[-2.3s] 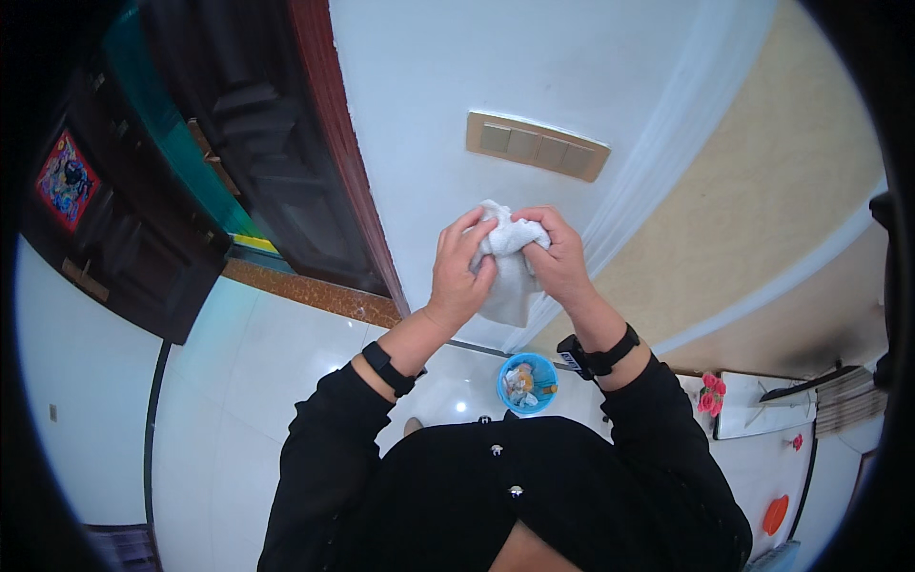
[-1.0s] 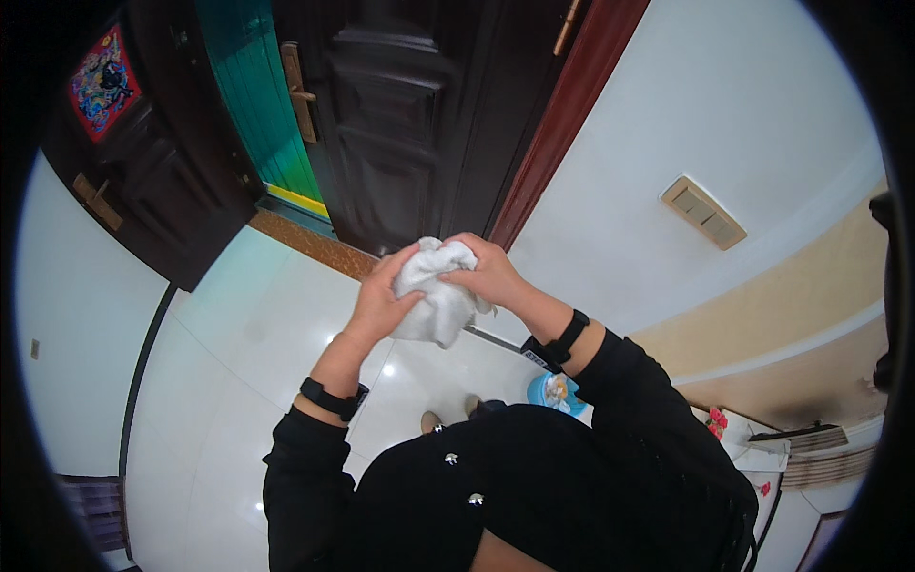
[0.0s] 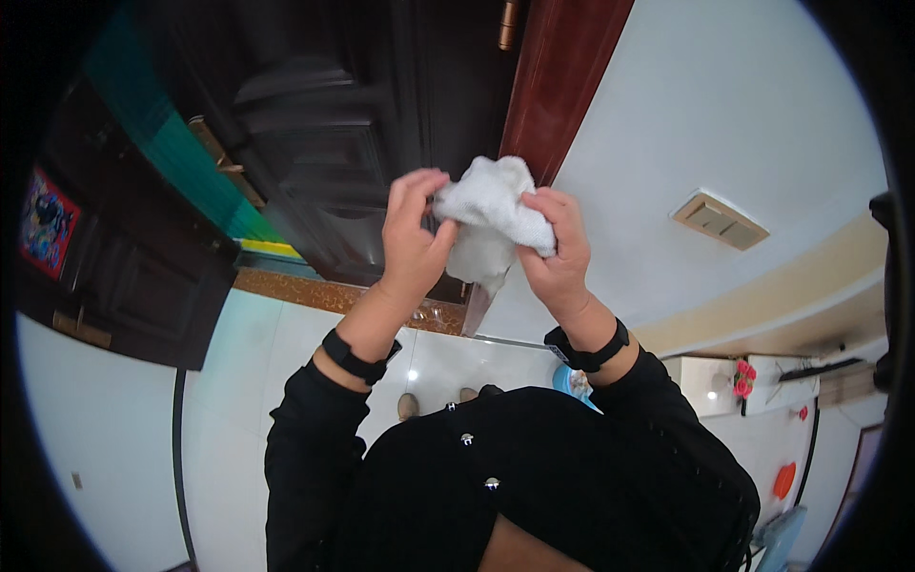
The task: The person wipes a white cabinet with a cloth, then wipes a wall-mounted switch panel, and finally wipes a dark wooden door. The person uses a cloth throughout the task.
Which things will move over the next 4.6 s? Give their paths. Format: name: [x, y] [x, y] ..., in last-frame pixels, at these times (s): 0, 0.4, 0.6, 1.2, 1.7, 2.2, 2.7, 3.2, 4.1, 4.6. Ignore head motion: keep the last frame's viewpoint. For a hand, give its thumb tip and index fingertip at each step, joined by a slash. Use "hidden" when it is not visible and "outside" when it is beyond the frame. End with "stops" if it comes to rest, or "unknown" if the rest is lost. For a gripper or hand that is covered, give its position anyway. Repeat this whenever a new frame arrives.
white cloth: [489, 212] [520, 168] [521, 181] [526, 158] [540, 127] [578, 18] [572, 48] [555, 103] [554, 85] [574, 21]
left hand: [450, 213]/[442, 179] [502, 174]/[506, 141] [491, 190]/[498, 152] [507, 188]/[517, 143] [528, 159]/[541, 100] [580, 49]/outside [551, 72]/[561, 21] [525, 124]/[556, 97] [541, 114]/[561, 85] [550, 53]/[571, 22]
right hand: [518, 235]/[523, 199] [521, 210]/[519, 180] [522, 234]/[522, 198] [506, 226]/[524, 185] [532, 192]/[548, 160] [562, 78]/[601, 28] [548, 87]/[550, 53] [521, 137]/[526, 120] [536, 133]/[536, 105] [563, 83]/[558, 15]

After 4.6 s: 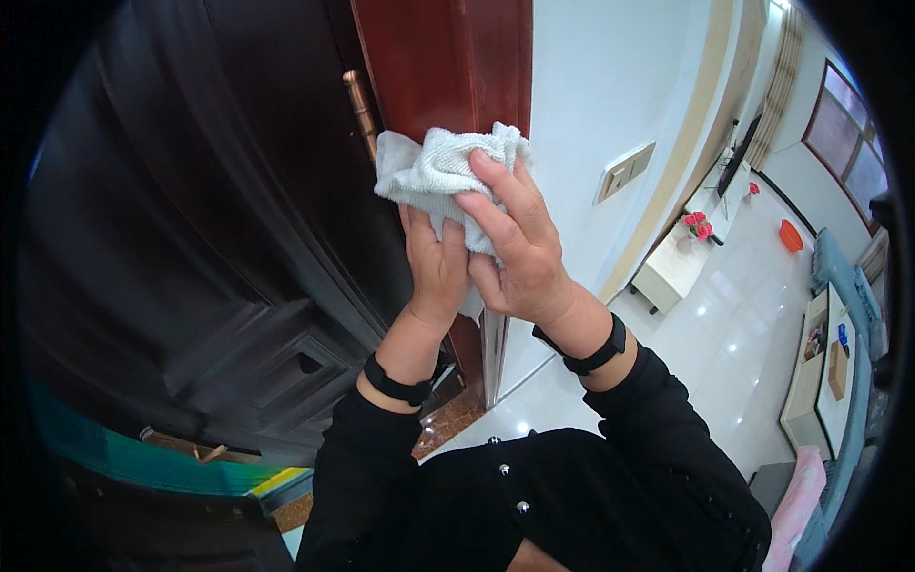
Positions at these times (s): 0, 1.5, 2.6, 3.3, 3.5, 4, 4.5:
white cloth: [450, 172] [460, 193] [470, 256] [476, 278] [478, 286] [478, 290] [481, 294]
left hand: [456, 217]/[430, 160] [470, 236]/[447, 199] [491, 280]/[454, 238] [488, 293]/[467, 269] [487, 301]/[468, 277] [492, 312]/[462, 276] [491, 315]/[472, 282]
right hand: [484, 235]/[459, 193] [474, 229]/[469, 180] [496, 274]/[489, 243] [501, 295]/[494, 275] [500, 302]/[495, 284] [504, 318]/[495, 293] [504, 322]/[491, 297]

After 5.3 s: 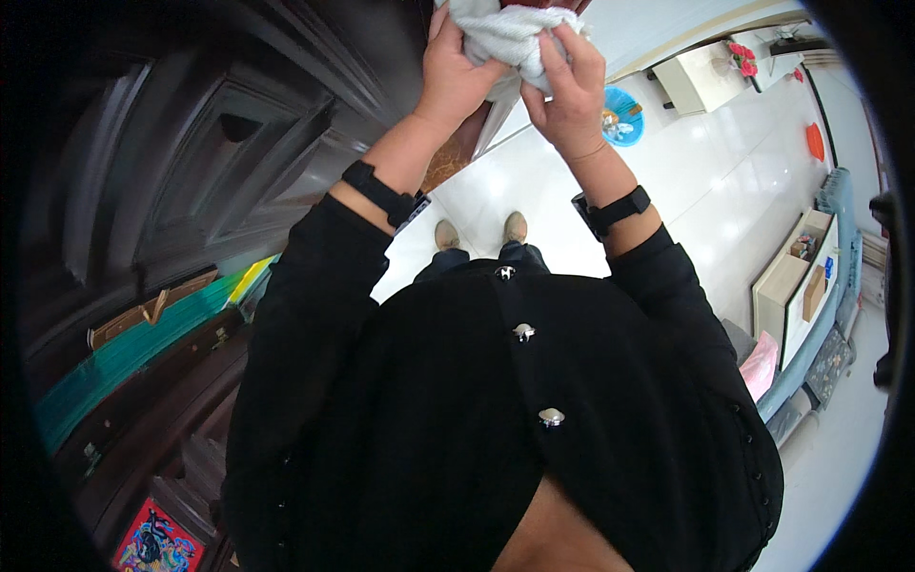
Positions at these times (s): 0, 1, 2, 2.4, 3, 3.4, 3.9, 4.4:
white cloth: [509, 31] [489, 71] [488, 106] [498, 133] [503, 90] [504, 88] [500, 73] [496, 91]
left hand: [508, 59]/[486, 9] [501, 84]/[464, 39] [490, 93]/[487, 75] [474, 157]/[478, 100] [464, 79]/[443, 62] [471, 64]/[443, 52] [493, 95]/[467, 42] [492, 103]/[471, 63]
right hand: [524, 75]/[534, 36] [514, 99]/[520, 74] [474, 136]/[517, 82] [512, 133]/[520, 119] [531, 99]/[562, 85] [536, 91]/[561, 83] [515, 105]/[532, 70] [513, 113]/[526, 87]

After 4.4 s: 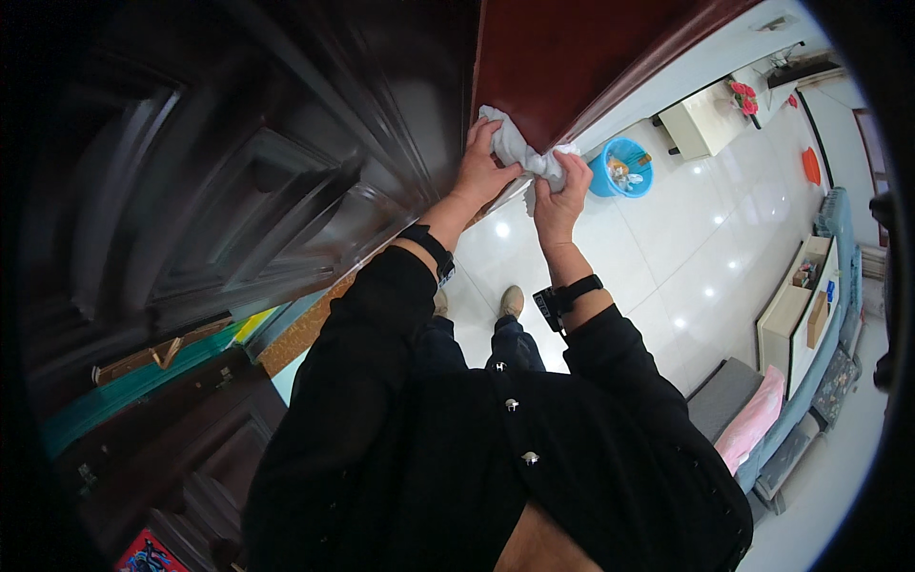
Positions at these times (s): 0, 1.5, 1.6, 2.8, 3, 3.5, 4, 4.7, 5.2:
white cloth: [526, 154] [547, 128] [546, 127] [547, 138] [539, 144] [530, 162] [519, 160] [510, 169] [511, 164]
left hand: [520, 166]/[501, 124] [537, 145]/[540, 100] [534, 142]/[532, 97] [543, 153]/[527, 115] [535, 155]/[524, 121] [519, 157]/[510, 135] [514, 169]/[501, 138] [503, 175]/[489, 148] [499, 163]/[490, 139]
right hand: [543, 178]/[557, 152] [557, 155]/[587, 130] [557, 155]/[586, 130] [557, 161]/[591, 146] [550, 162]/[579, 151] [537, 171]/[557, 163] [522, 175]/[543, 169] [516, 184]/[526, 176] [512, 180]/[507, 176]

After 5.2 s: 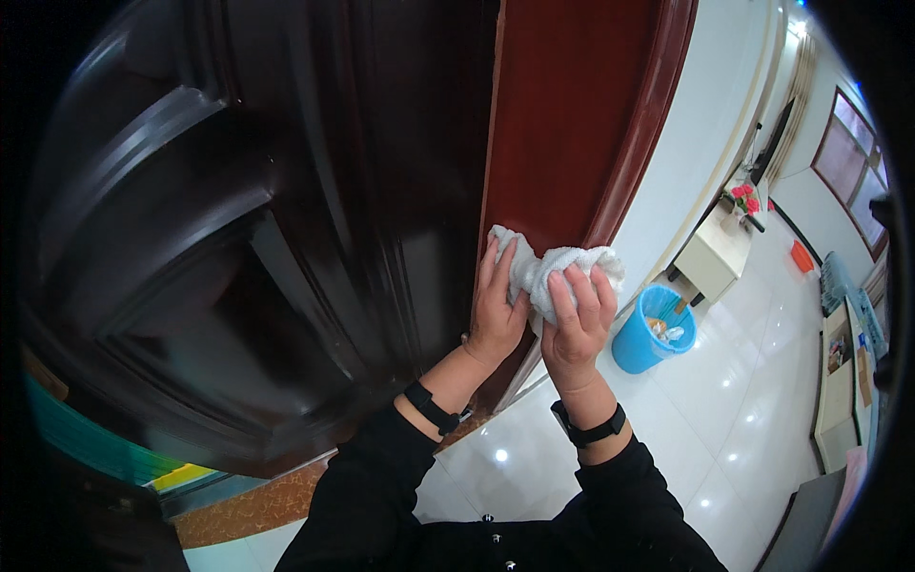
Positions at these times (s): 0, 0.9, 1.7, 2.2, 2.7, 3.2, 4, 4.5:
white cloth: [549, 273] [557, 202] [540, 284] [540, 298] [546, 291] [530, 312] [513, 361] [508, 373]
left hand: [527, 286]/[512, 240] [531, 206]/[518, 145] [523, 294]/[505, 248] [530, 310]/[509, 266] [543, 310]/[526, 259] [515, 324]/[516, 287] [503, 367]/[502, 337] [500, 379]/[497, 352]
right hand: [553, 299]/[551, 277] [575, 247]/[568, 212] [553, 319]/[568, 290] [555, 322]/[580, 292] [563, 316]/[587, 274] [543, 331]/[565, 308] [524, 375]/[539, 358] [518, 385]/[535, 369]

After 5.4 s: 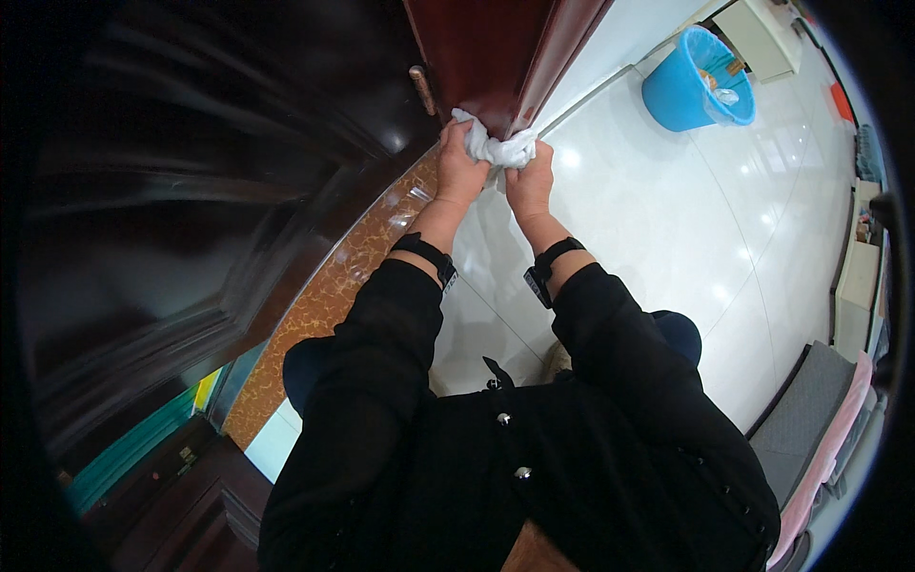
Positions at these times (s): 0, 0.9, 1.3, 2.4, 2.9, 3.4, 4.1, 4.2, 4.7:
white cloth: [496, 147] [491, 95] [495, 65] [494, 133] [494, 149] [499, 162] [513, 142] stops
left hand: [486, 157]/[471, 122] [463, 73]/[437, 22] [469, 41]/outside [483, 122]/[458, 82] [479, 136]/[455, 105] [483, 150]/[464, 124] [495, 151]/[458, 113] [497, 147]/[459, 107] [503, 155]/[475, 113]
right hand: [507, 160]/[526, 138] [494, 144]/[522, 125] [503, 140]/[529, 112] [511, 169]/[519, 148] [510, 172]/[519, 155] [512, 169]/[518, 160] [539, 149]/[553, 128] [539, 146]/[549, 127] [514, 158]/[527, 133]

